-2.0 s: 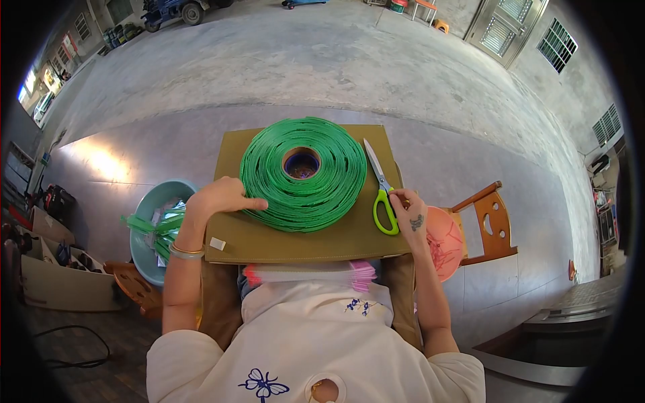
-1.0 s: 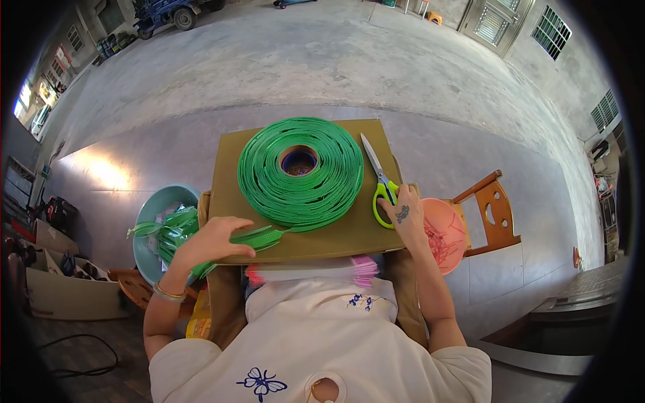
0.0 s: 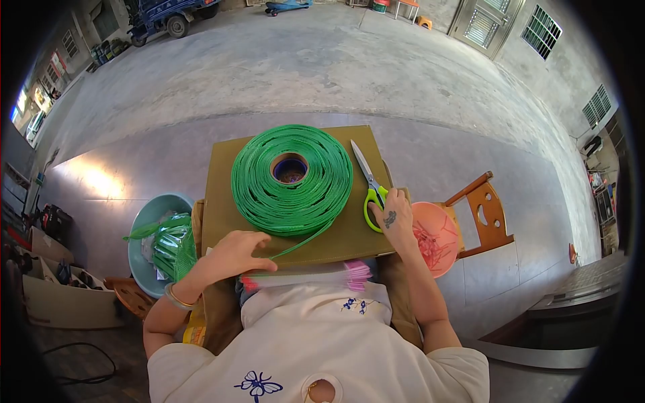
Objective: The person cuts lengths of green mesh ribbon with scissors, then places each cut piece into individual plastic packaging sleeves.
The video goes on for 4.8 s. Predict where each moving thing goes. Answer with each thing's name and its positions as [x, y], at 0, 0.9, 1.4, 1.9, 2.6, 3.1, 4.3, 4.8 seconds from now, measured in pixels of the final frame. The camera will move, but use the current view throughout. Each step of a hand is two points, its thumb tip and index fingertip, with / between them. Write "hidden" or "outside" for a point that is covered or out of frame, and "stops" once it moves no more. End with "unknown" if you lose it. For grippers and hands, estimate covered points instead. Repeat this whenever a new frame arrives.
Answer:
green-handled scissors: [373, 186] [364, 219] [343, 212] [342, 213] [377, 186] [369, 188] stops
cut length of green mesh ribbon: hidden [247, 218] [249, 233] [249, 233] [143, 130] [270, 204] [286, 174] [277, 169]
left hand: [273, 267]/[265, 241] [286, 147]/[289, 155] [293, 168]/[295, 174] [294, 169]/[296, 176] [153, 90]/[161, 93] [352, 131]/[339, 127] [326, 135]/[333, 118] [318, 122]/[325, 120]
right hand: [373, 205]/[390, 198] [402, 234]/[365, 251] [366, 231]/[342, 241] [349, 230]/[355, 245] [380, 204]/[393, 197] [368, 115]/[369, 121] [349, 138]/[300, 106] [272, 161]/[263, 141]

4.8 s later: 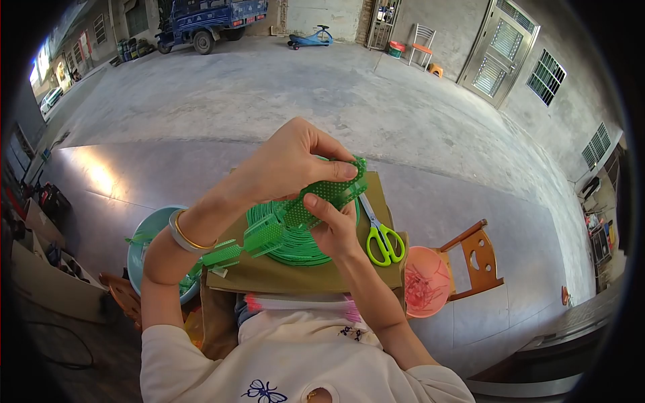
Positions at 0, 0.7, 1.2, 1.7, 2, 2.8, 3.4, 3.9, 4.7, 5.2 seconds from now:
cut length of green mesh ribbon: [312, 204] [340, 203] [323, 178] [331, 156] [347, 189] [338, 176] [353, 209] [318, 233] [319, 222] [305, 228]
left hand: [351, 170]/[354, 169] [267, 234]/[272, 232] [347, 163]/[345, 151] [344, 126]/[340, 129] [277, 221]/[283, 217] [363, 134]/[358, 134] [290, 250]/[297, 249] [323, 196]/[329, 188] [308, 198]/[310, 190] [300, 213]/[299, 196]
right hand: [309, 196]/[302, 178] [450, 156]/[442, 153] [376, 140]/[335, 131] [333, 140]/[315, 140] [438, 141]/[431, 139] [364, 145]/[325, 140] [424, 159]/[419, 158] [357, 195]/[300, 202] [315, 243]/[305, 229] [306, 239]/[310, 207]

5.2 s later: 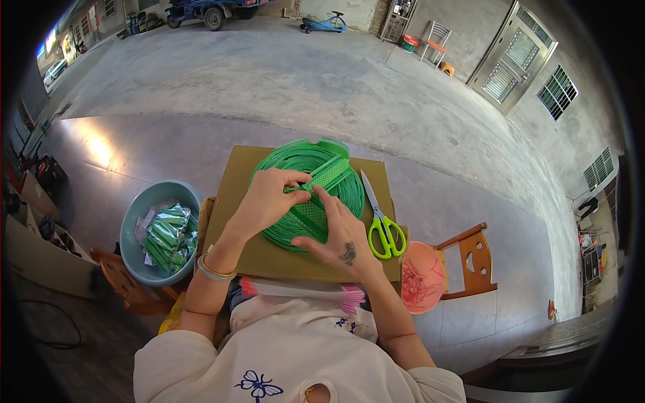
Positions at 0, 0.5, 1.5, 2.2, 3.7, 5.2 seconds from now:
cut length of green mesh ribbon: [312, 214] [322, 230] [362, 196] [372, 203] [408, 191] [323, 215]
clear plastic packaging sleeve: hidden hidden hidden hidden [337, 221] [285, 163]
left hand: [308, 197]/[308, 180] [320, 201]/[330, 173] [326, 228]/[327, 222] [338, 237]/[338, 231] [320, 230]/[321, 229] [305, 199]/[320, 170]
right hand: [312, 225]/[320, 192] [320, 238]/[308, 235] [365, 196]/[343, 185] [361, 209]/[348, 196] [399, 195]/[381, 195] [320, 209]/[313, 220]

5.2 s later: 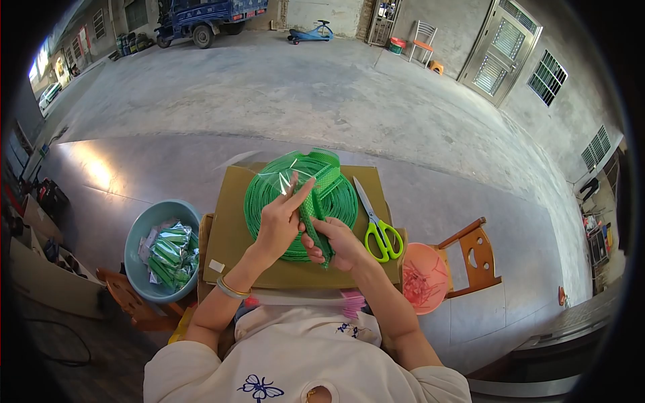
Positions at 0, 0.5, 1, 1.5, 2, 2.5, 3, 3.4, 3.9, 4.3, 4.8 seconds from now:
cut length of green mesh ribbon: [314, 224] [316, 224] [319, 217] [313, 214] [299, 204] [296, 205] [290, 203] [276, 196] [279, 199] [304, 222] [322, 199]
clear plastic packaging sleeve: [274, 176] [290, 176] [302, 176] [295, 178] [285, 190] [286, 194] [281, 195] [272, 194] [278, 197] [304, 217] [322, 199]
pink adhesive backing strip: hidden hidden hidden hidden hidden hidden hidden hidden hidden [297, 287] [310, 267]
left hand: [296, 210]/[308, 181] [299, 227]/[322, 218] [299, 218]/[316, 209] [300, 226]/[319, 219] [298, 216]/[308, 209] [304, 226]/[310, 206] [310, 230]/[294, 195] [300, 227]/[281, 190] [276, 196]/[254, 170] [297, 221]/[276, 176] [317, 237]/[319, 238]
right hand: [311, 218]/[305, 229] [313, 225]/[311, 238] [315, 215]/[309, 227] [321, 232]/[314, 245] [329, 217]/[317, 219] [324, 234]/[318, 218] [317, 230]/[310, 213] [296, 224]/[293, 203] [329, 224]/[329, 217] [323, 179]/[319, 188] [337, 167]/[336, 176]

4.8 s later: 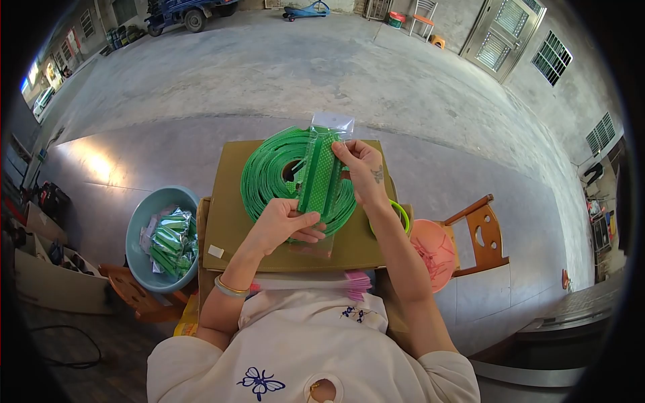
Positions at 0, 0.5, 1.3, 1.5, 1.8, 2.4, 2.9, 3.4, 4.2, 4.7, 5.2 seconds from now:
cut length of green mesh ribbon: [321, 176] [312, 180] [305, 177] [305, 177] [305, 177] [306, 177] [303, 182] [318, 188] [341, 195] [338, 195] [334, 191]
clear plastic packaging sleeve: [321, 176] [312, 178] [305, 176] [305, 176] [305, 176] [306, 176] [302, 181] [318, 186] [341, 190] [339, 190] [333, 187]
pink adhesive backing strip: [310, 250] [310, 236] [444, 228] [426, 259] [417, 270] hidden hidden hidden hidden hidden hidden
left hand: [318, 217]/[320, 218] [315, 215]/[319, 221] [305, 213]/[298, 196] [298, 212]/[289, 186] [291, 218]/[301, 200] [314, 220]/[312, 218] [303, 209]/[299, 201] [314, 214]/[316, 208] [326, 221]/[323, 220] [326, 221]/[323, 226] [326, 222]/[321, 226]
right hand: [337, 141]/[335, 151] [324, 226]/[327, 217] [440, 233]/[442, 234] [423, 260]/[424, 263] [417, 267]/[416, 267] [438, 254]/[441, 257] [431, 255]/[430, 257] [389, 217]/[390, 204] [353, 223]/[355, 228] [350, 221]/[356, 228] [356, 213]/[352, 212]

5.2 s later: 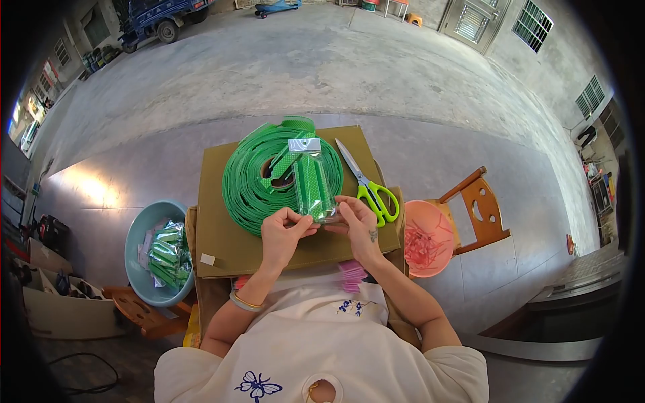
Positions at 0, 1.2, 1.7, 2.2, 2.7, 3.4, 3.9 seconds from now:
cut length of green mesh ribbon: [312, 184] [152, 230] hidden hidden hidden hidden hidden
clear plastic packaging sleeve: [311, 180] [152, 230] hidden hidden hidden hidden hidden
left hand: [309, 217]/[305, 222] [155, 235]/[148, 242] [285, 159]/[267, 158] [301, 139]/[288, 141] [136, 162]/[110, 151] [285, 262]/[281, 254] [193, 259]/[190, 241]
right hand: [339, 204]/[335, 202] [362, 189]/[357, 189] [365, 202]/[370, 190] [366, 202]/[371, 189] [369, 202]/[377, 187] [367, 200]/[381, 192] [367, 200]/[381, 192]

